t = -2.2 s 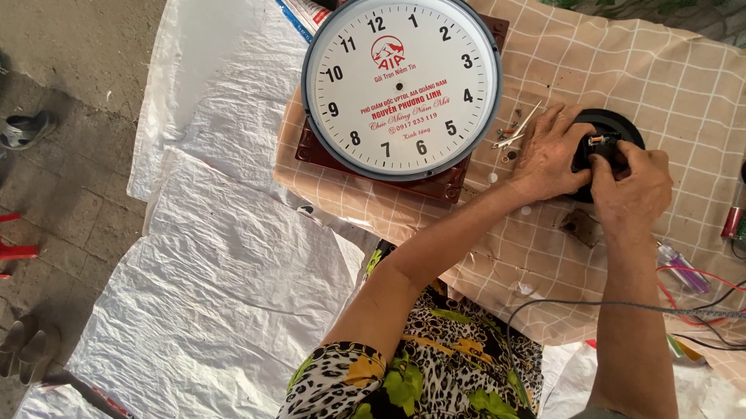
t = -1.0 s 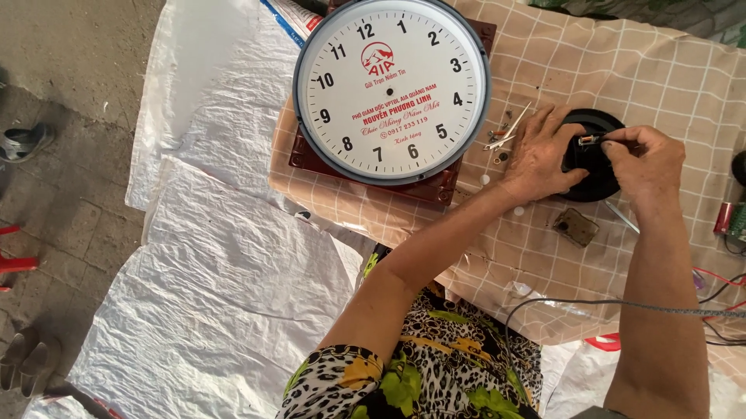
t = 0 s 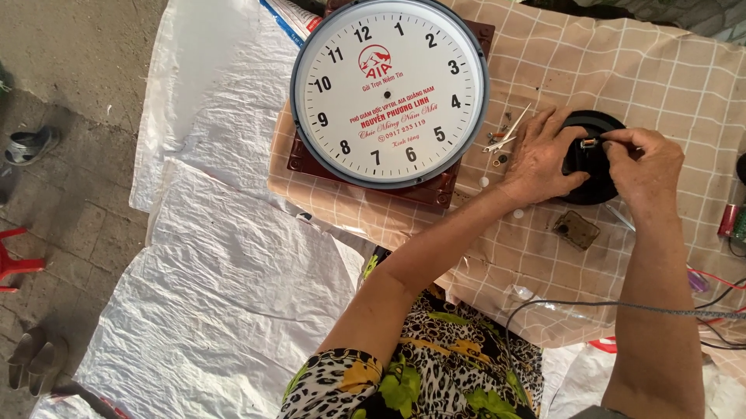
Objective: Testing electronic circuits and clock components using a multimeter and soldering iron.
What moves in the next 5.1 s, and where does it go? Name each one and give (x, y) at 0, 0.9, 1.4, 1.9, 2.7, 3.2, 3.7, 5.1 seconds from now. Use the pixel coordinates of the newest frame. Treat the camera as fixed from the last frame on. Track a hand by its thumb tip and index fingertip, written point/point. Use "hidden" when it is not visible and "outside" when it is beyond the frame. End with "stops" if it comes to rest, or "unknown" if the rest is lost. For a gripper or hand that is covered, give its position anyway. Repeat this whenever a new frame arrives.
right hand: (613, 145)/(602, 135) (599, 158)/(603, 135) (595, 161)/(609, 138) (604, 161)/(603, 139) (616, 158)/(620, 138) (612, 159)/(615, 158) (613, 156)/(616, 159) (603, 165)/(606, 162)

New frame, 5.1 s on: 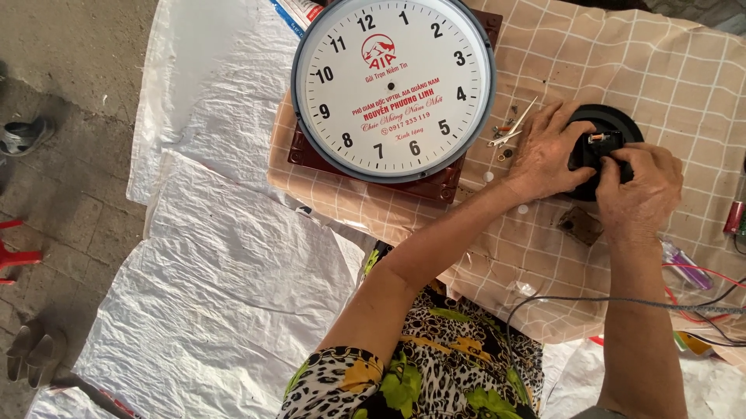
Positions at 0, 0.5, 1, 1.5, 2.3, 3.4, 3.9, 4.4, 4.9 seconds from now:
right hand: (612, 160)/(615, 156) (631, 149)/(628, 150) (612, 152)/(607, 142) (610, 149)/(610, 133) (605, 149)/(616, 131) (607, 149)/(617, 135) (601, 150)/(615, 132) (613, 149)/(617, 138) (600, 162)/(614, 143)

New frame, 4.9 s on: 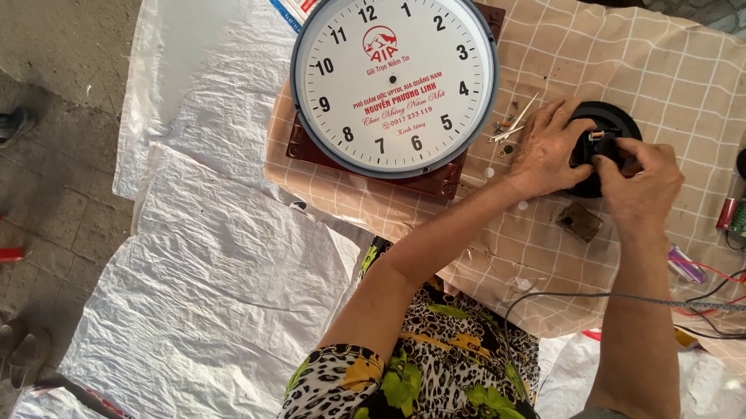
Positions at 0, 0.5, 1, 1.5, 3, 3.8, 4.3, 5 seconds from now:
black clock movement with copper coil: (598, 148) (599, 148) (601, 148) (600, 148) (600, 150) (624, 192) (611, 193) (605, 185)
left hand: (588, 165)/(593, 127) (589, 165)/(593, 127) (588, 166)/(592, 127) (589, 168)/(592, 128) (587, 164)/(591, 129) (599, 205)/(630, 167) (616, 197)/(628, 173) (608, 183)/(618, 160)
right hand: (601, 158)/(615, 139) (605, 151)/(620, 139) (611, 149)/(622, 138) (618, 148)/(629, 136) (604, 152)/(631, 140) (669, 185)/(647, 173) (642, 187)/(626, 176) (634, 189)/(631, 169)

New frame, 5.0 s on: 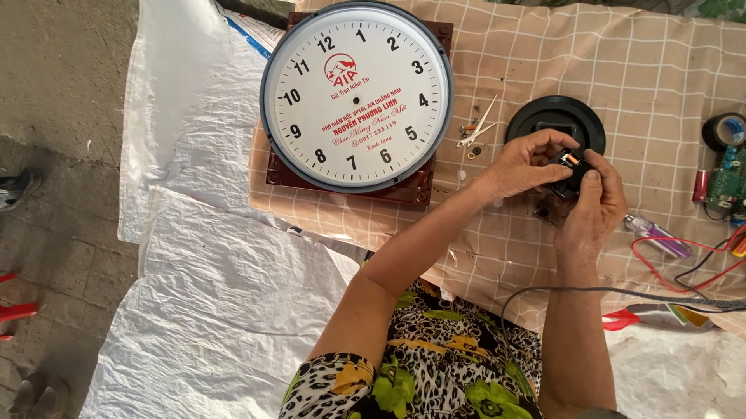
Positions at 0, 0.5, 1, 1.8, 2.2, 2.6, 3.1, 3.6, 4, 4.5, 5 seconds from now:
black clock movement with copper coil: (568, 173) (559, 159) (558, 151) (553, 149) (543, 133) (540, 127) (540, 140) (550, 150) (551, 151) (551, 151) (545, 138)
small white plastic gear: (498, 203) (498, 203) (498, 203) (498, 203) (498, 203) (498, 203) (523, 186) (553, 166) (562, 169) (548, 165) (540, 148)
left hand: (570, 171)/(576, 148) (549, 142)/(561, 134) (545, 138)/(552, 129) (543, 138)/(547, 126) (532, 119)/(532, 114) (525, 116)/(525, 109) (532, 124)/(534, 114) (543, 134)/(547, 127) (544, 135)/(548, 126) (544, 135)/(548, 130) (534, 125)/(535, 115)
right hand: (593, 174)/(588, 155) (597, 153)/(591, 136) (551, 154)/(575, 132) (585, 142)/(596, 125) (586, 157)/(595, 131) (524, 188)/(521, 181) (509, 205)/(508, 201) (565, 164)/(563, 162) (573, 167)/(571, 165) (558, 165)/(555, 160) (591, 150)/(591, 146)

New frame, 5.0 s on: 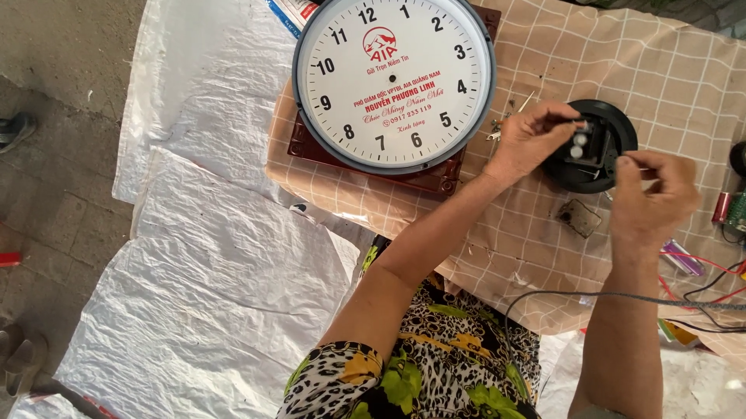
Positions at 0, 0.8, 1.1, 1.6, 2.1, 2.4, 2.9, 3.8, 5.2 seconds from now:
black clock movement with copper coil: (584, 141) (577, 123) (587, 142) (585, 146) (589, 160) (588, 159) (589, 163) (595, 153) (530, 135)
small white plastic gear: (576, 151) (569, 134) (580, 151) (576, 154) (580, 167) (579, 168) (580, 172) (582, 163) (525, 151)
white gear with thin metal shaft: hidden (593, 173) (604, 172) (623, 171) (600, 171) (598, 172) (590, 163) (590, 151) (527, 136)
left hand: (573, 127)/(578, 116) (561, 112)/(561, 105) (579, 127)/(581, 121) (578, 129)/(582, 122) (586, 140)/(595, 134) (588, 141)/(594, 135) (589, 145)/(596, 140) (585, 135)/(591, 125) (523, 126)/(515, 112)
right hand: (626, 159)/(628, 154) (618, 184)/(604, 169) (612, 181)/(601, 170) (632, 174)/(630, 169) (604, 169)/(604, 163) (604, 169)/(602, 164) (599, 164)/(595, 159) (604, 152)/(615, 137) (492, 178)/(495, 163)

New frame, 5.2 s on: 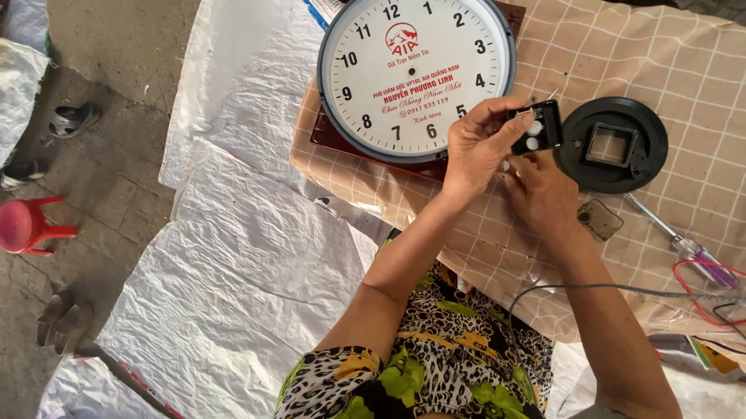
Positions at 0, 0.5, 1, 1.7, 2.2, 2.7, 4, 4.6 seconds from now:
black clock movement with copper coil: (537, 127) (512, 150) (539, 195) (537, 195) (527, 213) (527, 208) stops
small white plastic gear: (533, 143) (507, 164) (534, 205) (532, 206) (519, 224) (520, 219) stops
white gear with thin metal shaft: (535, 128) (508, 152) (538, 194) (536, 195) (524, 212) (525, 207) stops
small white plastic gear: (505, 165) (529, 183) (559, 204) (537, 205) (524, 221) (525, 216) stops
left hand: (531, 118)/(524, 104) (507, 143)/(499, 129) (534, 184)/(537, 173) (533, 183)/(537, 174) (520, 202)/(525, 193) (523, 194)/(525, 189) stops
right hand: (505, 175)/(509, 160) (535, 167)/(532, 166) (561, 206)/(567, 204) (538, 210)/(542, 206) (551, 171)/(550, 164) (517, 149)/(525, 136) (524, 148)/(532, 136) (536, 142)/(535, 132)

